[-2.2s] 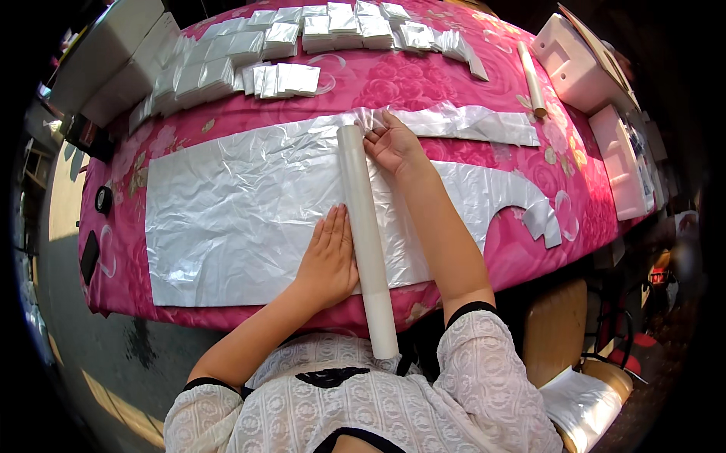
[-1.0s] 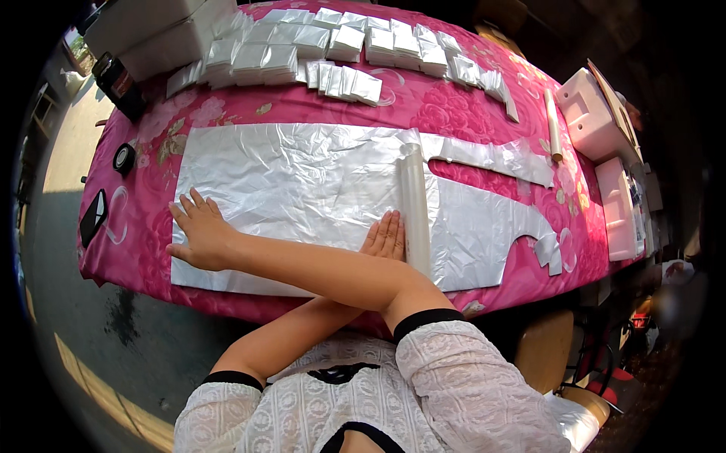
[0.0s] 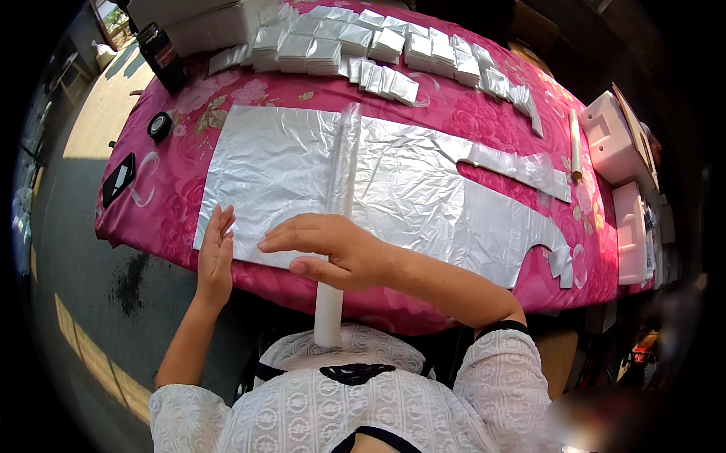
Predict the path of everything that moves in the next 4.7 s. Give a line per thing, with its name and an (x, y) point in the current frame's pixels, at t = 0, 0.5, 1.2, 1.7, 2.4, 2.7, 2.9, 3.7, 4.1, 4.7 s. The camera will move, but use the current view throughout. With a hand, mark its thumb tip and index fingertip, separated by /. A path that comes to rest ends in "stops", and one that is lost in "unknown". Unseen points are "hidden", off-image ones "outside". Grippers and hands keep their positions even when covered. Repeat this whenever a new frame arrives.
long white plastic tube: (338, 221) (259, 215) (220, 197) (287, 192) (363, 218) (351, 233) (347, 260) (332, 278) (280, 321) (378, 228)
thin translucent white plastic bag: (306, 190) (263, 191) (227, 182) (298, 151) (374, 181) (365, 204) (358, 242) (351, 254) (425, 206) (392, 206)
left hand: (226, 241)/(220, 205) (227, 293)/(219, 262) (232, 294)/(196, 260) (282, 288)/(306, 270) (341, 300)/(359, 285) (326, 268)/(337, 278) (316, 289)/(324, 304) (295, 323)/(315, 328) (236, 358)/(252, 348) (364, 298)/(378, 267)
right hand: (293, 271)/(267, 249) (237, 237)/(221, 208) (203, 212)/(194, 188) (279, 140)/(284, 134) (356, 179)/(353, 174) (349, 197)/(354, 191) (404, 162)/(399, 163) (409, 181)/(408, 189) (487, 157)/(484, 161) (417, 150)/(418, 158)

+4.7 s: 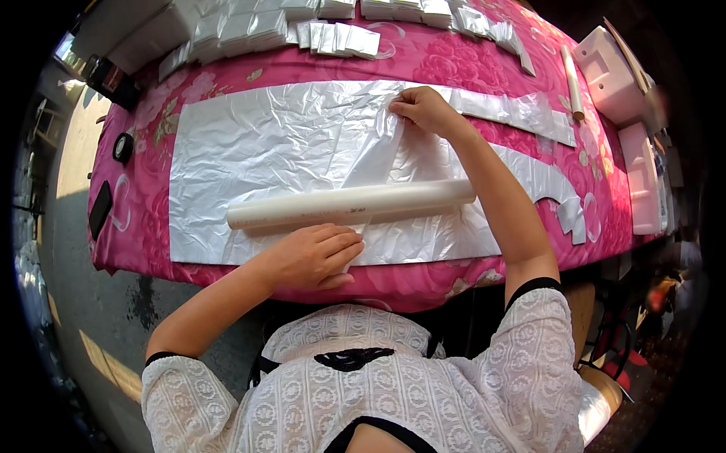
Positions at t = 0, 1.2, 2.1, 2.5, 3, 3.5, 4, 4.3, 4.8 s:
long white plastic tube: (352, 204) (376, 221) (349, 120) stops
thin translucent white plastic bag: (368, 176) (358, 194) (355, 230) (358, 236) (352, 167) (353, 171) (354, 198) (353, 210) (348, 187)
left hand: (348, 284)/(360, 247) (361, 291)/(379, 260) (343, 302)/(365, 284) (346, 264)/(351, 217) (364, 242)/(352, 191) (352, 225)/(349, 183) (343, 237)/(358, 215) (346, 245)/(353, 215) (338, 199)/(304, 163)
right hand: (389, 107)/(393, 115) (413, 226)/(395, 196) (382, 255)/(352, 234) (377, 234)/(362, 220) (364, 194)/(376, 201) (370, 204)/(357, 170) (380, 210)/(363, 202) (377, 223)/(365, 213) (359, 185)/(373, 197)

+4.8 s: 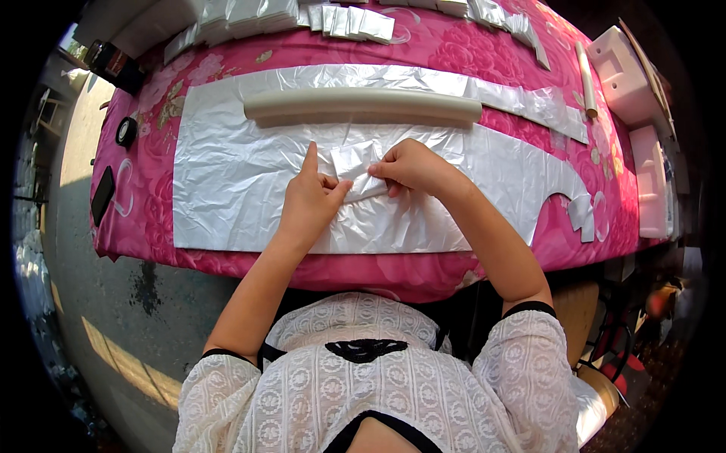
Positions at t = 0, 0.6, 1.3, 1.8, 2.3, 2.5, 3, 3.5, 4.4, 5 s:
long white plastic tube: (363, 104) (363, 104) (363, 104) (363, 104) (363, 104) (355, 106) (408, 167) (432, 181) stops
thin translucent white plastic bag: (360, 172) (368, 173) (306, 247) (316, 166) (388, 29) stops
thin translucent white plastic bag: (327, 156) (327, 156) (327, 156) (327, 156) (327, 156) (327, 156) (327, 156) (327, 156) (491, 182) (416, 167)
left hand: (348, 184)/(313, 147) (391, 207)/(352, 145) (301, 292)/(312, 283) (286, 265)/(277, 231) (308, 253)/(305, 217) (313, 253)/(311, 218) (419, 232)/(422, 170) (430, 233)/(448, 192) (443, 238)/(460, 199) (446, 244)/(452, 199)
right hand: (370, 171)/(385, 184) (376, 186)/(389, 183) (279, 265)/(277, 216) (344, 170)/(348, 161) (388, 39)/(411, 33) (422, 125)/(421, 94) (452, 221)/(455, 186) (595, 218)/(610, 209) (563, 188)/(566, 186) (569, 189)/(571, 181)

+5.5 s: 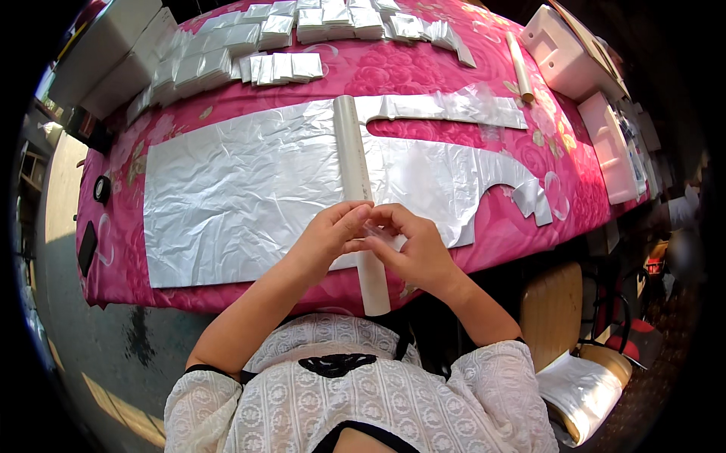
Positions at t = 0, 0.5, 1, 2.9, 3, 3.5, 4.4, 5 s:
long white plastic tube: (358, 200) (358, 200) (361, 207) (348, 201) (348, 201) (348, 203) (212, 230) (164, 227)
thin translucent white plastic bag: (318, 195) (266, 200) (269, 200) (262, 191) (268, 195) (266, 200) (246, 209) (212, 206)
left hand: (368, 214)/(371, 202) (195, 227)/(193, 207) (173, 193)/(174, 171) (353, 230)/(344, 189) (358, 233)/(353, 190) (357, 238)/(352, 192) (170, 312)/(174, 295) (206, 314)/(178, 298)
right hand: (372, 242)/(374, 220) (362, 297)/(391, 282) (362, 299)/(381, 294) (150, 172)/(147, 146) (155, 204)/(154, 179) (327, 222)/(309, 199) (223, 240)/(199, 219) (170, 246)/(159, 223)

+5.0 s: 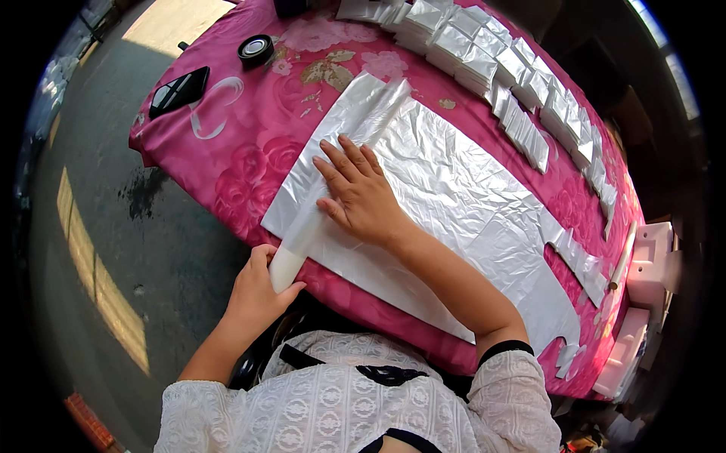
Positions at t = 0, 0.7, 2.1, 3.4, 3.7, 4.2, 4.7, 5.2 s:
long white plastic tube: (334, 176) (419, 226) (474, 269) (386, 306) (348, 329) (463, 280) (467, 281) (539, 265)
thin translucent white plastic bag: (341, 159) (439, 178) (497, 238) (461, 261) (491, 256) (473, 255) (466, 246) (460, 258)
left hand: (300, 287)/(274, 245) (307, 314)/(378, 315) (441, 313)/(436, 296) (331, 350)/(332, 343) (281, 354)/(289, 332) (416, 335)/(449, 308) (412, 354)/(440, 310) (404, 345)/(444, 308)
right hand: (320, 197)/(320, 159) (438, 181)/(409, 138) (474, 246)/(472, 226) (536, 232)/(532, 235) (561, 238)/(557, 239) (519, 212)/(515, 216) (480, 280)/(490, 250) (534, 281)/(550, 258)

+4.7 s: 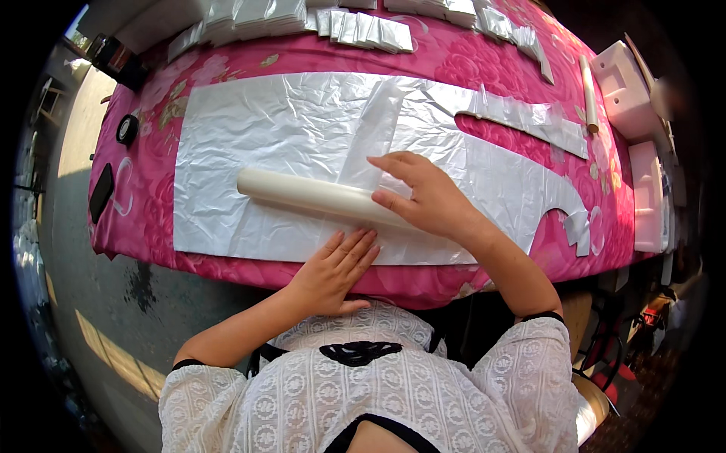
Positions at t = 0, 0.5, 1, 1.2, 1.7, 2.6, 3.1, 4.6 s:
long white plastic tube: (363, 204) (454, 142) (368, 127) (368, 99) stops
thin translucent white plastic bag: (362, 170) (357, 185) (358, 192) (357, 190) (355, 227) (356, 163) (357, 164) (366, 181)
left hand: (370, 305)/(373, 246) (354, 299)/(370, 243) (362, 285)/(376, 255) (351, 292)/(372, 267) (334, 286)/(355, 263) (357, 234)/(354, 187) (339, 200)/(352, 173) (380, 214)/(355, 156)
right hand: (380, 195)/(373, 159) (463, 162)/(465, 128) (389, 134)/(373, 109) (389, 105)/(375, 76) (375, 243)/(354, 220) (368, 194)/(373, 194) (382, 182)/(363, 166) (365, 179)/(377, 195)

